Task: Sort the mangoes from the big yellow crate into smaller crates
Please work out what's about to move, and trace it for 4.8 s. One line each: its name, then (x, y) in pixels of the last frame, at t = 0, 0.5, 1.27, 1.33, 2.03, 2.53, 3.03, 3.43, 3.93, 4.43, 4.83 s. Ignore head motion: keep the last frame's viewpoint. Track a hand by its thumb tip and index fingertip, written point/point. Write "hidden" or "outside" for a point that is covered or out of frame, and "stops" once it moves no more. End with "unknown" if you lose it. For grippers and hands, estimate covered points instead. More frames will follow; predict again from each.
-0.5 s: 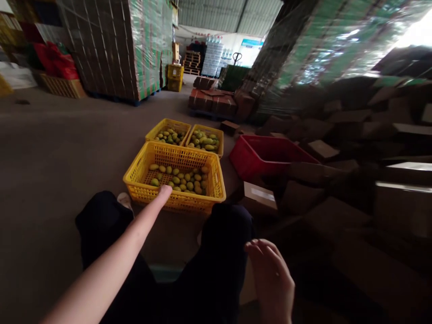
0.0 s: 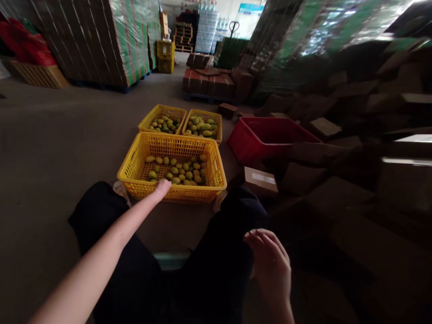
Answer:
big yellow crate: (173, 167) (168, 177) (171, 175) (173, 174) (173, 174) (175, 180) stops
large pale green mango: hidden hidden hidden hidden hidden (191, 164) (194, 169) (190, 167) (187, 173) (180, 175) (182, 174)
small yellow-green mango: hidden (149, 180) (149, 180) (149, 180) (149, 180) (149, 180) (151, 172) (153, 164) (157, 175) (165, 176) (167, 178)
left hand: (170, 190)/(169, 185) (160, 206)/(163, 206) (151, 204)/(149, 202) (150, 204)/(149, 201) (153, 200)/(151, 199) (155, 196)/(154, 197) unknown
right hand: (261, 233)/(257, 232) (228, 211)/(225, 213) (187, 188)/(187, 185) (187, 189)/(187, 184) (183, 180)/(188, 170) (192, 157)/(189, 161) (193, 162)/(190, 168) (188, 160)/(186, 165) (188, 164)/(185, 168) (176, 183)/(181, 169) (176, 183)/(183, 168)

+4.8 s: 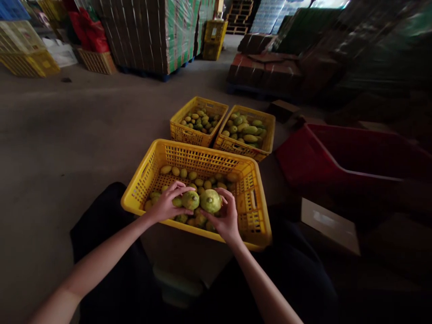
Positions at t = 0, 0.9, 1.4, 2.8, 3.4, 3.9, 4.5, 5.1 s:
large pale green mango: (211, 201) (209, 197) (206, 197) (206, 205) (208, 210) (211, 208) (207, 201) (206, 201)
small yellow-green mango: (190, 200) (190, 191) (187, 194) (178, 195) (177, 194) (177, 194) (187, 193) (190, 193)
left hand: (193, 212)/(194, 191) (183, 189)/(188, 185) (188, 198)/(190, 190) (180, 186)/(183, 191) (177, 185)/(185, 190) (176, 187)/(185, 189) (192, 200)/(186, 185) (187, 192)/(189, 185)
right hand: (201, 211)/(215, 192) (214, 201)/(212, 192) (211, 202)/(208, 194) (210, 199)/(203, 197) (212, 193)/(206, 200) (214, 197)/(208, 201) (197, 207)/(209, 194) (208, 203)/(207, 197)

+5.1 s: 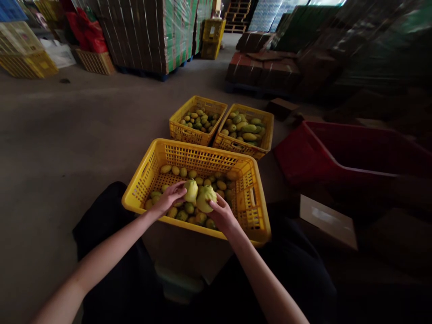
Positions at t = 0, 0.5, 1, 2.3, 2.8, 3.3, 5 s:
large pale green mango: (207, 199) (206, 206) (219, 201) hidden hidden hidden hidden
small yellow-green mango: (190, 191) (186, 211) (192, 245) hidden hidden hidden hidden
round green mango: (167, 189) (167, 189) (167, 189) (167, 189) (167, 189) (167, 189) (168, 180)
left hand: (188, 190)/(189, 183) (193, 210)/(192, 208) (200, 248)/(193, 246) (168, 201)/(170, 205) (168, 203)/(168, 206) (167, 203)/(167, 206) (180, 175)/(177, 174)
right hand: (209, 200)/(208, 195) (209, 195)/(202, 199) (221, 193)/(216, 190) unknown

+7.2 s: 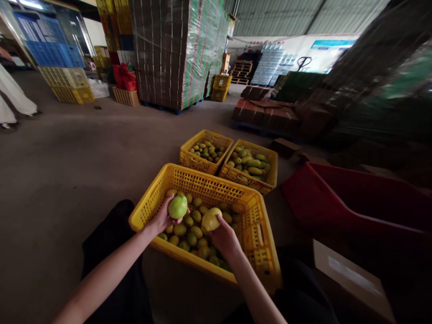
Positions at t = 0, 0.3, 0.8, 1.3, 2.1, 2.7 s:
long yellow mango: (212, 219) (213, 214) (208, 218) (210, 218) (211, 219) (204, 229)
round green mango: (178, 206) (185, 206) (191, 209) (191, 213) (194, 209) (187, 217)
left hand: (175, 194)/(186, 201) (181, 198)/(186, 198) (192, 214)/(193, 206) (192, 218)/(193, 206) (186, 208)/(189, 205) (194, 227)/(191, 212)
right hand: (216, 214)/(212, 212) (218, 216)/(215, 213) (201, 229)/(210, 218) (208, 223)/(211, 214) (217, 216)/(214, 214) (201, 225)/(202, 218)

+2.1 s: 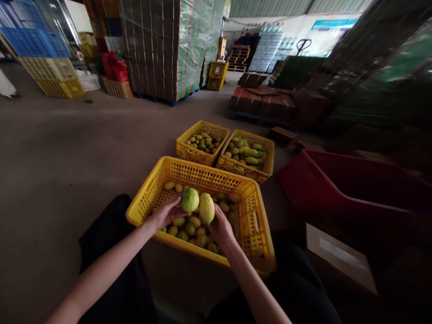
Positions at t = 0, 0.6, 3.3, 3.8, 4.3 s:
long yellow mango: (207, 209) (200, 219) hidden hidden hidden
round green mango: (190, 200) (183, 208) (188, 241) (270, 141) hidden
left hand: (182, 200)/(185, 196) (190, 218)/(187, 203) (219, 263)/(215, 253) (258, 146)/(248, 150) (146, 187)/(141, 192)
right hand: (212, 206)/(210, 203) (197, 215)/(198, 208) (229, 200)/(230, 203) (248, 199)/(247, 199) (255, 218)/(261, 218)

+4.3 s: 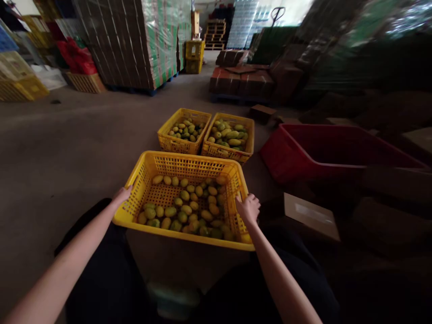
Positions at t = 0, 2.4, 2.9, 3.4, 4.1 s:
big yellow crate: (186, 200) (195, 192) stops
smooth yellow-green mango: hidden (218, 185) (225, 187) (214, 185) (209, 189)
wrinkled yellow mango: (157, 180) (157, 180) (163, 171) (170, 177) hidden
left hand: (130, 187)/(127, 193) (156, 203)/(154, 200) (169, 178)/(167, 177) (173, 177)/(171, 179) unknown
right hand: (238, 197)/(243, 195) (221, 177)/(214, 180) (230, 178)/(223, 184) (217, 176)/(214, 181) (200, 193)/(206, 182)

